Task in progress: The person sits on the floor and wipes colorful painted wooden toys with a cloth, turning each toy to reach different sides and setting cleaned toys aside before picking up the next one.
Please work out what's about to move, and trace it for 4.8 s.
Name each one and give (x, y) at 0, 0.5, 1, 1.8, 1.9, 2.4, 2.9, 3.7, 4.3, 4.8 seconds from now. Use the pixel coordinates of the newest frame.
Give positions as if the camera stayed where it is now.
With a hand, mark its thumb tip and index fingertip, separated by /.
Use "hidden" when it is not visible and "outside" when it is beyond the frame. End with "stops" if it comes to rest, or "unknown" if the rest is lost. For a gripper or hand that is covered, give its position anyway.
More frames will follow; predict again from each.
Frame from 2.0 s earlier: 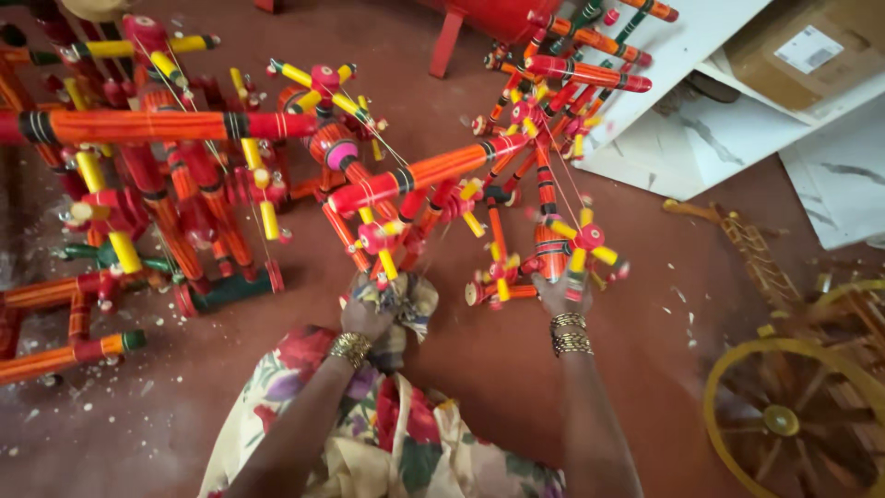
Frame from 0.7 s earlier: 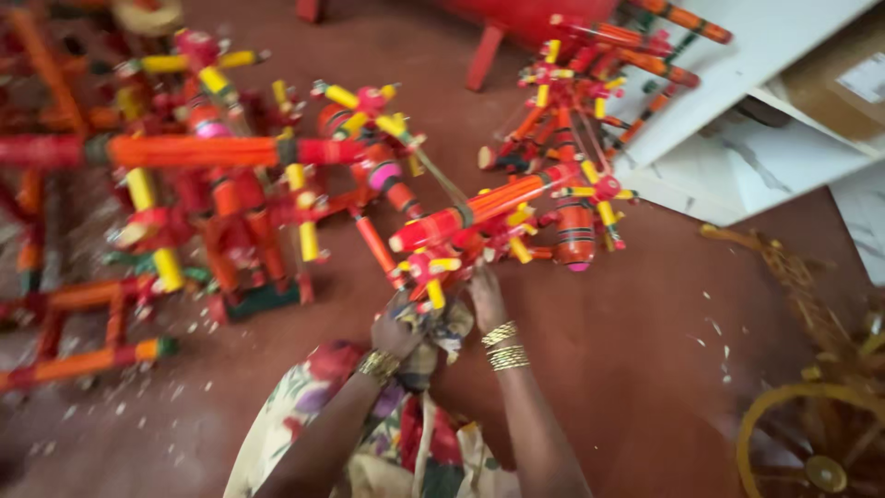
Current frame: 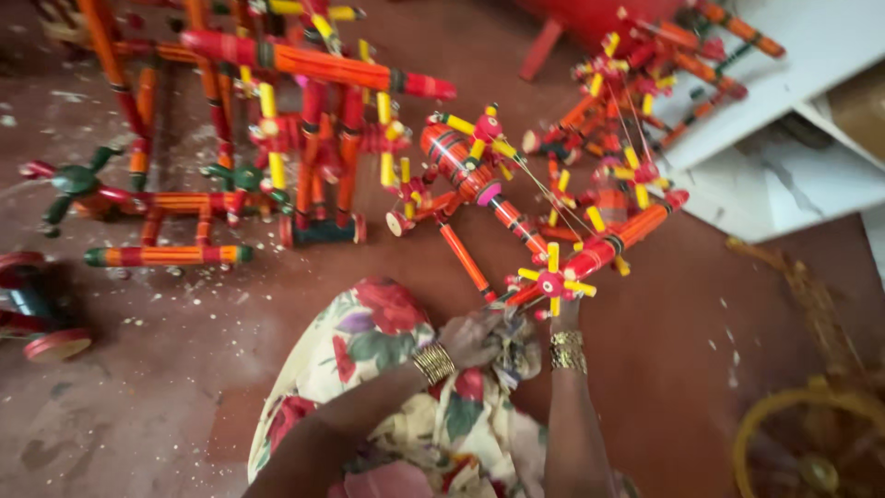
checked cloth rag: (512, 346) (529, 338) (672, 334) (646, 327) (707, 329) outside outside (814, 472) (764, 382) (775, 292)
orange wooden walker toy with yellow spinners: (505, 210) (571, 299) (594, 310) (609, 303) (593, 302) (636, 347) (636, 347) (636, 347) (621, 329) (620, 321)
left hand: (499, 350)/(506, 316) (504, 338)/(500, 309) (633, 369)/(661, 335) (668, 294)/(675, 268) (710, 305)/(717, 271) outside (784, 470)/(795, 449) (826, 428)/(844, 407) (720, 416)/(725, 390) (719, 415)/(704, 378)
right hand: (562, 267)/(536, 262) (617, 351)/(617, 345) (802, 413)/(810, 379) (720, 358)/(715, 355) (726, 357)/(725, 342) outside outside outside (739, 399)/(783, 369) (769, 298)/(822, 282)

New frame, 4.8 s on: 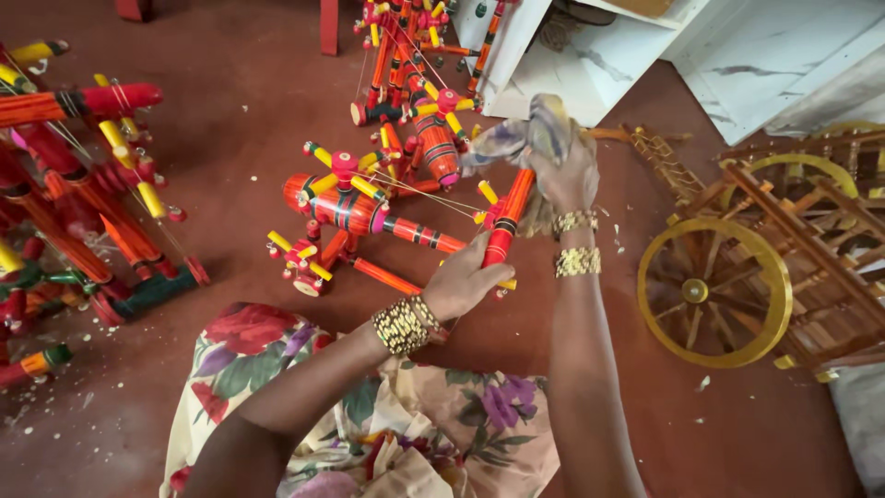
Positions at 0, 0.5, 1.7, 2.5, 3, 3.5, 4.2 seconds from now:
checked cloth rag: (532, 145) (543, 189) (490, 282) (471, 311) (467, 311) (474, 349) (356, 279)
orange wooden walker toy with yellow spinners: (397, 227) (413, 227) (429, 210) (413, 223) (405, 223) (393, 222) (379, 211)
left hand: (511, 269)/(500, 244) (516, 240)/(495, 207) (528, 228)/(514, 174) (525, 231)/(510, 178) (524, 233)/(521, 195) (518, 224)/(515, 194) (357, 278)/(342, 236)
right hand: (528, 152)/(562, 121) (560, 204)/(550, 193) (466, 298)/(472, 283) (442, 336)/(458, 314) (444, 322)/(467, 307) (499, 375)/(492, 342) (360, 345)/(363, 286)

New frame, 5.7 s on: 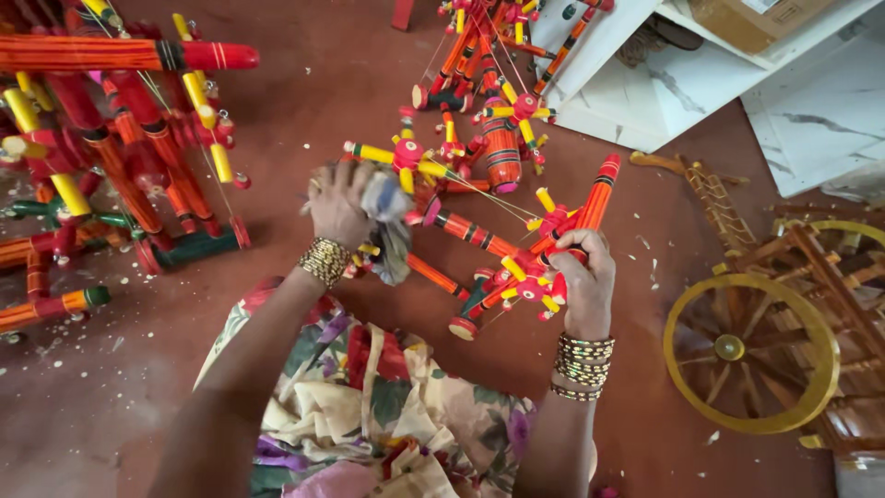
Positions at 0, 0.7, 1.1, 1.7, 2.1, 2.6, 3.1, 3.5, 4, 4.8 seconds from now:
checked cloth rag: (384, 214) (430, 254) (427, 174) (462, 314) (429, 264) (459, 289) (404, 305) (389, 302) (401, 316) (402, 293)
orange wooden walker toy with yellow spinners: (449, 221) (463, 233) (460, 221) (454, 222) (458, 196) (461, 191) (452, 218) (434, 221) (465, 242) (572, 321)
left hand: (374, 209)/(375, 161) (421, 267)/(429, 210) (445, 185)/(434, 118) (445, 324)/(473, 299) (423, 245)/(438, 214) (465, 285)/(480, 263) (415, 293)/(397, 278) (400, 278)/(392, 267) (407, 315)/(403, 282) (420, 297)/(412, 264)
right hand: (557, 255)/(562, 249) (559, 259)/(564, 253) (560, 254)/(564, 249) (558, 257)/(563, 252) (559, 241)/(563, 235) (558, 242)/(566, 239) (554, 248)/(556, 239) (414, 243)/(425, 213) (453, 248)/(462, 221) (559, 300)/(556, 304)

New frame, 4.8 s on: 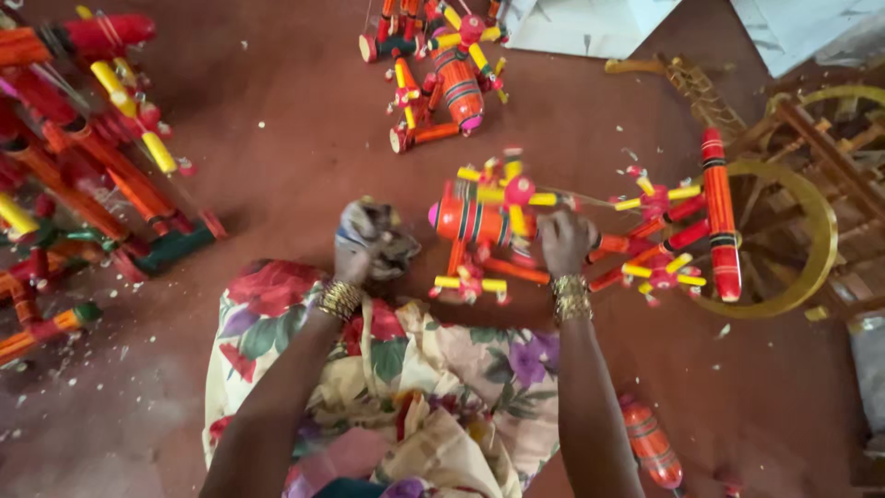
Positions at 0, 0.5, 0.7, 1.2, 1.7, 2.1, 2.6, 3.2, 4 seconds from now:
checked cloth rag: (378, 238) (453, 211) (462, 226) (446, 248) (436, 247) (436, 273) (431, 251) (406, 251) (640, 259)
orange wooden walker toy with yellow spinners: (553, 232) (561, 217) (567, 212) (568, 220) (537, 216) (545, 209) (542, 213) (555, 228) (576, 223)
left hand: (395, 238)/(383, 208) (452, 231)/(455, 191) (474, 248)/(492, 209) (458, 266)/(448, 239) (458, 228)/(451, 204) (460, 278)/(460, 262) (491, 235)/(491, 216) (404, 244)/(399, 227) (519, 244)/(516, 220)
right hand: (537, 215)/(535, 219) (543, 199)/(546, 201) (544, 195)/(548, 197) (549, 191)/(553, 177) (509, 192)/(514, 189) (518, 191)/(524, 189) (512, 196)/(522, 188) (522, 209)/(529, 197) (621, 276)/(658, 254)

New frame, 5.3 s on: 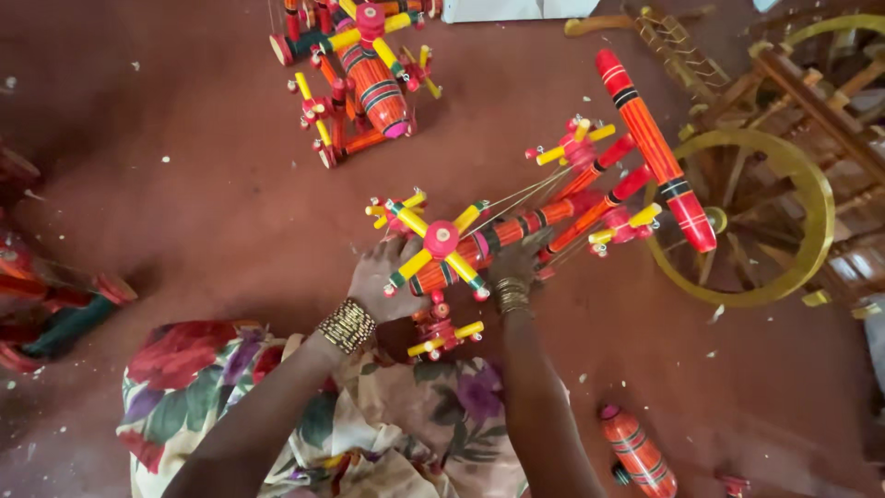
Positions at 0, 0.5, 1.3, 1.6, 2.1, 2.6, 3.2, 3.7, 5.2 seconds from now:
checked cloth rag: (523, 256) (521, 255) (476, 292) (522, 271) (498, 282) (521, 270) (479, 314) (466, 264) (725, 375)
orange wooden walker toy with yellow spinners: (498, 238) (505, 235) (499, 251) (497, 252) (494, 252) (493, 252) (468, 273) (447, 282) (503, 304)
left hand: (430, 299)/(419, 233) (435, 301)/(423, 238) (433, 308)/(421, 241) (429, 310)/(417, 245) (428, 309)/(415, 245) (424, 312)/(410, 249) (403, 330)/(389, 255) (397, 334)/(385, 261) (412, 291)/(398, 237)
right hand: (496, 251)/(533, 234) (497, 235)/(531, 224) (456, 258)/(483, 238) (499, 246)/(538, 239) (474, 268)/(514, 263) (489, 257)/(510, 267) (471, 302)/(474, 281) (456, 273)/(467, 251) (732, 379)/(755, 347)

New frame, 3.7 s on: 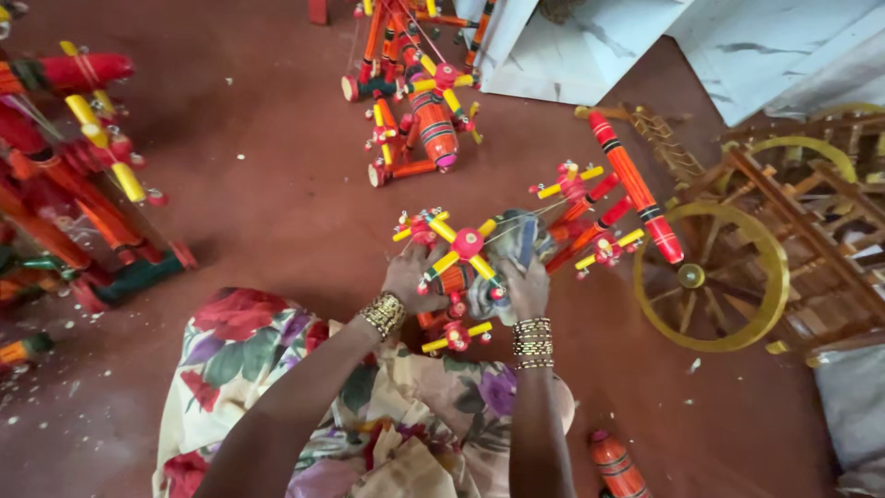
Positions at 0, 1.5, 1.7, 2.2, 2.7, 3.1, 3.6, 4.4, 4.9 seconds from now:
checked cloth rag: (509, 256) (711, 339) (717, 364) (598, 370) (572, 342) (561, 330) (553, 316) (523, 241) (506, 267)
orange wooden walker toy with yellow spinners: (505, 256) (544, 281) (547, 282) (570, 280) (558, 257) (561, 245) (565, 215) (538, 146) (546, 157)
left hand: (447, 305)/(446, 244) (462, 273)/(461, 225) (455, 267)/(456, 224) (490, 261)/(506, 210) (493, 224)/(507, 178) (495, 189)/(480, 159) (514, 194)/(493, 163) (353, 219)/(348, 204) (83, 182)/(5, 166)
right hand: (502, 260)/(510, 247) (716, 337)/(731, 320) (703, 355)/(716, 347) (599, 348)/(599, 345) (565, 325)/(569, 333) (562, 317)/(562, 324) (547, 286)/(549, 292) (518, 201)/(541, 204) (475, 248)/(485, 244)

